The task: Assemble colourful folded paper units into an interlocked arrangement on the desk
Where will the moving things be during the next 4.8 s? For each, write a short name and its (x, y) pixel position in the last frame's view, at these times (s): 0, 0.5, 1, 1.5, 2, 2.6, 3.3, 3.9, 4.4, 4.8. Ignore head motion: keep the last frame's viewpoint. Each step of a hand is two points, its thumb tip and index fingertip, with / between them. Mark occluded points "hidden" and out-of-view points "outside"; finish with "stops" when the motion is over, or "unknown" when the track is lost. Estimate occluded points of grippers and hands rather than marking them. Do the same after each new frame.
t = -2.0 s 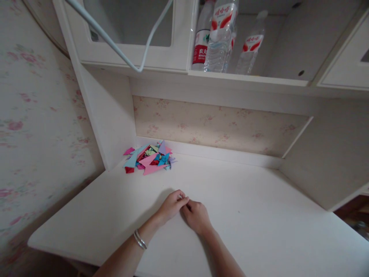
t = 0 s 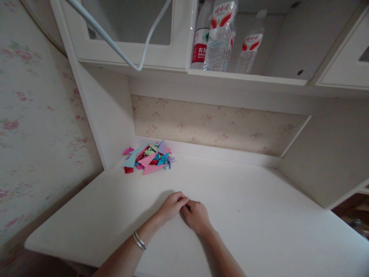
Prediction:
pink paper airplane: (151, 169) (151, 169) (151, 169) (151, 169) (151, 169) (151, 169) (151, 169) (151, 169) (151, 168) (178, 170)
left hand: (188, 199)/(187, 204) (188, 199)/(187, 204) (188, 199)/(187, 205) (188, 200)/(187, 205) (188, 200)/(187, 204) (188, 200)/(187, 205) (188, 199)/(187, 204) (180, 185)/(178, 192) (180, 183)/(178, 192) (185, 191)/(182, 200)
right hand: (185, 204)/(182, 209) (185, 205)/(182, 208) (185, 205)/(183, 208) (185, 205)/(183, 209) (185, 204)/(182, 208) (184, 205)/(182, 208) (185, 205)/(182, 209) (169, 172)/(168, 169) (160, 165)/(159, 163) (185, 163)/(184, 164)

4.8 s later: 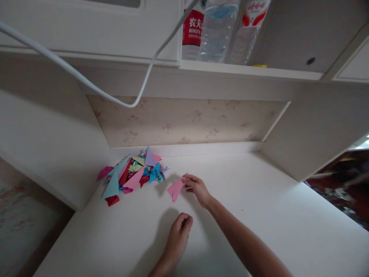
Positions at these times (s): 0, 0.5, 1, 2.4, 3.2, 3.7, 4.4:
pink paper airplane: (176, 188) (207, 165) (210, 163) (203, 159) stops
left hand: (193, 217)/(191, 226) (197, 223)/(196, 232) (200, 221)/(200, 227) (198, 229)/(201, 228) (201, 231)/(205, 234) unknown
right hand: (185, 180)/(183, 178) (214, 163)/(214, 160) (214, 161)/(214, 159) (200, 167)/(197, 163) (214, 193)/(209, 188) (220, 203)/(215, 200) (221, 203)/(215, 200)

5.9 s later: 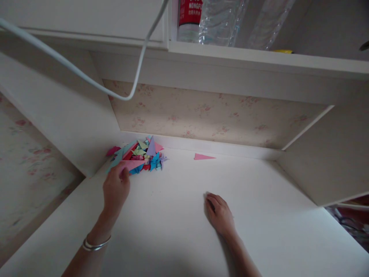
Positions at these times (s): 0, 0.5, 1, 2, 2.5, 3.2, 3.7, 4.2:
pink paper airplane: (130, 165) (173, 179) (207, 163) (208, 156) (205, 156) stops
left hand: (128, 169)/(128, 162) (170, 181)/(169, 179) (201, 164)/(202, 162) (202, 157)/(200, 151) (198, 159)/(197, 156) (164, 189)/(163, 190) (163, 192)/(163, 193) (163, 193)/(164, 193)
right hand: (208, 202)/(205, 198) (208, 201)/(204, 198) (208, 201)/(204, 198) (210, 198)/(207, 196) (210, 198)/(207, 196) (205, 198)/(203, 196) (144, 168)/(145, 163) (149, 160)/(148, 152)

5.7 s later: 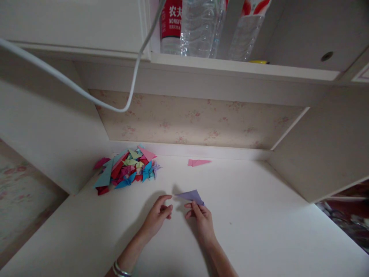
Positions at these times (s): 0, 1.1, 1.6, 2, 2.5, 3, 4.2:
purple paper airplane: (191, 196) (180, 189) (201, 164) (205, 160) (203, 162) stops
left hand: (173, 206)/(172, 199) (174, 200)/(174, 204) (194, 171)/(195, 174) (199, 163)/(199, 164) (194, 163)/(195, 161) (194, 163)/(194, 161) (178, 195)/(174, 202)
right hand: (193, 202)/(186, 204) (184, 212)/(183, 197) (184, 211)/(178, 209) (185, 212)/(178, 210) stops

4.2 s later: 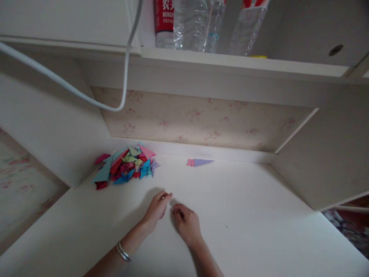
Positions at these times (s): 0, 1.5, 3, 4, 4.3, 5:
blue paper crane: (146, 168) (144, 168) (164, 195) (170, 202) (171, 203) (169, 205)
left hand: (173, 194)/(169, 200) (150, 192)/(151, 205) (160, 203)/(162, 201) (167, 209)/(169, 210) (167, 209)/(169, 207) (166, 202)/(168, 205)
right hand: (179, 212)/(172, 211) (144, 174)/(147, 166) (172, 194)/(172, 189) (173, 207)/(169, 206) (174, 207)/(170, 208) (177, 207)/(173, 207)

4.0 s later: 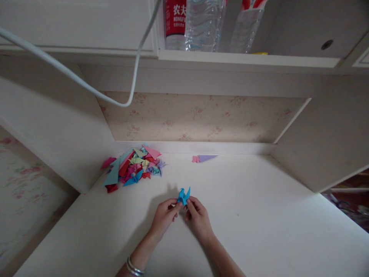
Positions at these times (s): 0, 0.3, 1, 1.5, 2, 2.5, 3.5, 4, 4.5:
blue paper crane: (184, 196) (185, 197) (184, 199) (198, 169) stops
lilac paper crane: (161, 165) (161, 165) (161, 165) (161, 165) (161, 165) (161, 165) (161, 165) (161, 164) (165, 188)
left hand: (182, 203)/(183, 205) (182, 203)/(183, 202) (181, 197)/(182, 199) (196, 170)/(196, 172) (195, 168)/(194, 170) (194, 169)/(194, 169) (161, 198)/(164, 198) (159, 197)/(162, 196) (157, 195)/(159, 191)
right hand: (188, 200)/(183, 201) (189, 200)/(184, 202) (192, 200)/(187, 201) (189, 202)/(184, 205) (189, 201)/(184, 205) (189, 202)/(185, 204) (167, 175)/(166, 170) (165, 169)/(164, 169) (174, 188)/(171, 187)

